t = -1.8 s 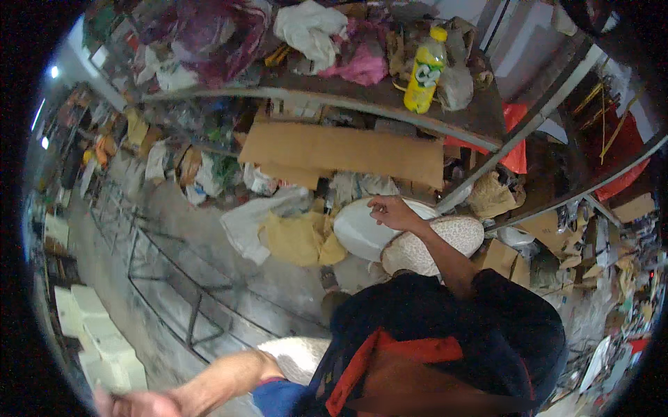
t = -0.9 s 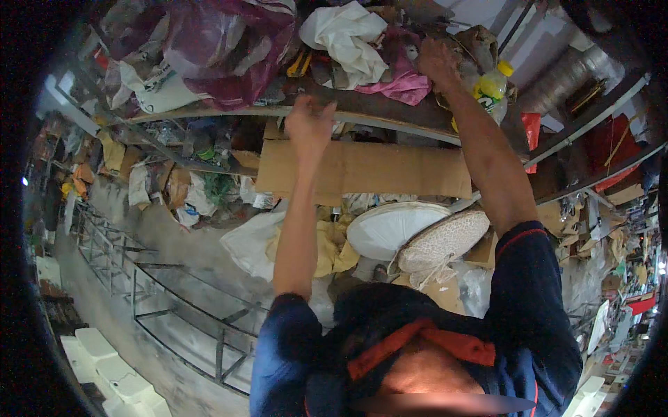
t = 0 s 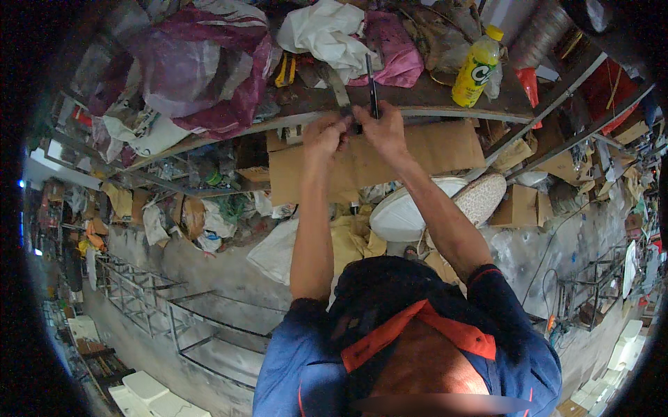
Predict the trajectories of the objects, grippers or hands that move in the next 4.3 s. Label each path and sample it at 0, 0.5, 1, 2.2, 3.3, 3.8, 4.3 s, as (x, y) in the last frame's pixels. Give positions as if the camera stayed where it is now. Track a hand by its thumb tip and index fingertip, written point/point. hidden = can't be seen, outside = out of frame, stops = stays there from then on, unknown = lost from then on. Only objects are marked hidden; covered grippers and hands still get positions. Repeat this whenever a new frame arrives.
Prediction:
flat metal hinge bracket: (373, 92) (384, 104) (465, 146) (538, 323) (531, 324) (533, 322) (575, 312)
flat metal hinge bracket: (341, 98) (366, 125) (434, 151) (579, 269) (593, 281) (587, 302) (580, 314)
left hand: (345, 122)/(344, 122) (338, 126)/(337, 129) (317, 70)/(311, 76) (579, 268)/(578, 274) (593, 280)/(592, 279) (588, 303)/(585, 302) (581, 311)/(578, 311)
right hand: (356, 112)/(366, 112) (376, 128)/(382, 129) (444, 172)/(443, 155) (542, 325)/(540, 321) (529, 323)/(531, 322) (534, 318)/(535, 316) (577, 308)/(574, 309)

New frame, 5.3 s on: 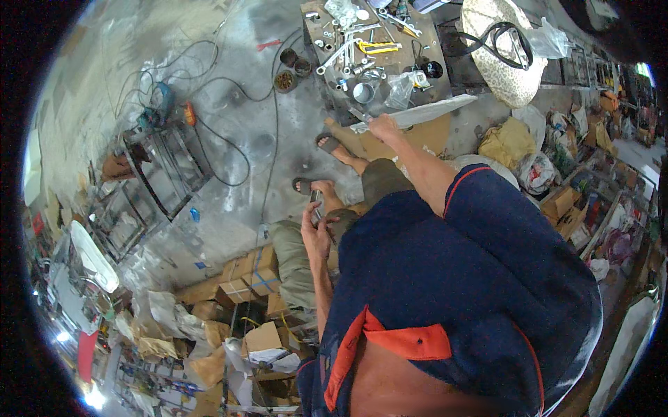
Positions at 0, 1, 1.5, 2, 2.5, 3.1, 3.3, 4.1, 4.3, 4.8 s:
flat metal hinge bracket: (362, 117) (362, 114) (360, 119) (356, 125) (359, 119) (364, 115) (343, 123) (231, 214) (233, 207) (358, 168)
flat metal hinge bracket: (316, 207) (318, 201) (312, 192) (309, 190) (304, 197) (294, 184) (266, 183) (229, 204) (224, 203) (366, 156)
left hand: (323, 219)/(318, 203) (320, 218)/(312, 197) (312, 210)/(306, 187) (311, 207)/(304, 185) (309, 212)/(300, 195) (296, 196)/(289, 185) (274, 190)/(273, 184) (227, 197)/(226, 190) (234, 202)/(242, 193) (364, 176)/(369, 155)
right hand: (371, 120)/(376, 127) (372, 111)/(378, 109) (370, 124)/(371, 129) (357, 126)/(358, 133) (364, 133)/(368, 137) (368, 118)/(369, 122) (337, 123)/(340, 128) (235, 218)/(228, 209) (241, 224)/(236, 209) (421, 215)/(424, 206)

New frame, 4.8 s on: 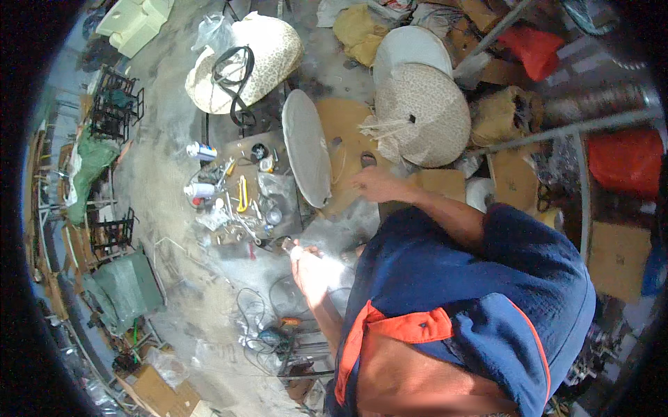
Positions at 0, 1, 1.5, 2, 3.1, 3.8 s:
flat metal hinge bracket: (299, 255) (312, 24) outside outside outside outside
flat metal hinge bracket: (290, 248) (305, 18) outside outside outside outside
left hand: (302, 254)/(294, 242) (305, 15)/(307, 16) outside outside outside outside
right hand: (361, 195)/(356, 187) (380, 0)/outside outside outside outside outside

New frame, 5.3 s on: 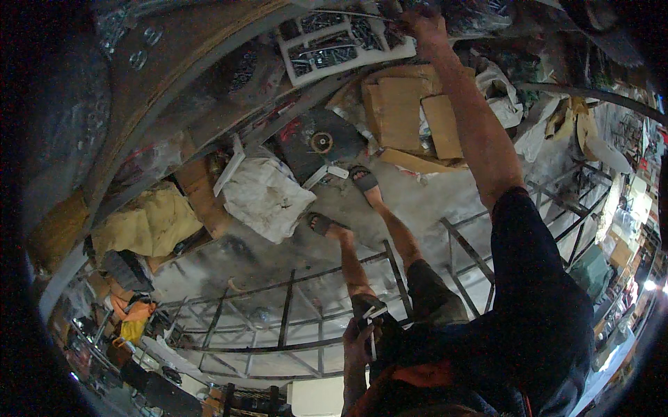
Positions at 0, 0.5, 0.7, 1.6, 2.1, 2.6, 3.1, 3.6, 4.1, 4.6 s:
flat metal hinge bracket: (375, 313) (374, 313) (373, 313) (373, 309) (369, 310) (371, 310) (376, 308) (371, 307) (364, 308) (361, 306)
flat metal hinge bracket: (372, 339) (370, 339) (370, 339) (367, 333) (363, 333) (365, 331) (368, 330) (363, 329) (356, 331) (353, 331)
small metal bolts: hidden hidden hidden (401, 31) (407, 53) (395, 73) (404, 56) (412, 41) (397, 68) (353, 68)
left hand: (372, 328)/(367, 317) (370, 327)/(365, 322) (370, 326)/(365, 321) (368, 322)/(364, 313) (365, 323)/(361, 315) (366, 321)/(362, 315) (370, 322)/(367, 311) (364, 321)/(361, 312) (359, 321)/(355, 310) (356, 320)/(352, 309)
right hand: (393, 20)/(391, 12) (375, 33)/(370, 26) (372, 31)/(366, 24) (399, 28)/(396, 23) (413, 47)/(403, 42) (391, 67)/(386, 68) (357, 42)/(364, 36) (410, 39)/(403, 40) (399, 60)/(390, 56) (354, 58)/(348, 58)

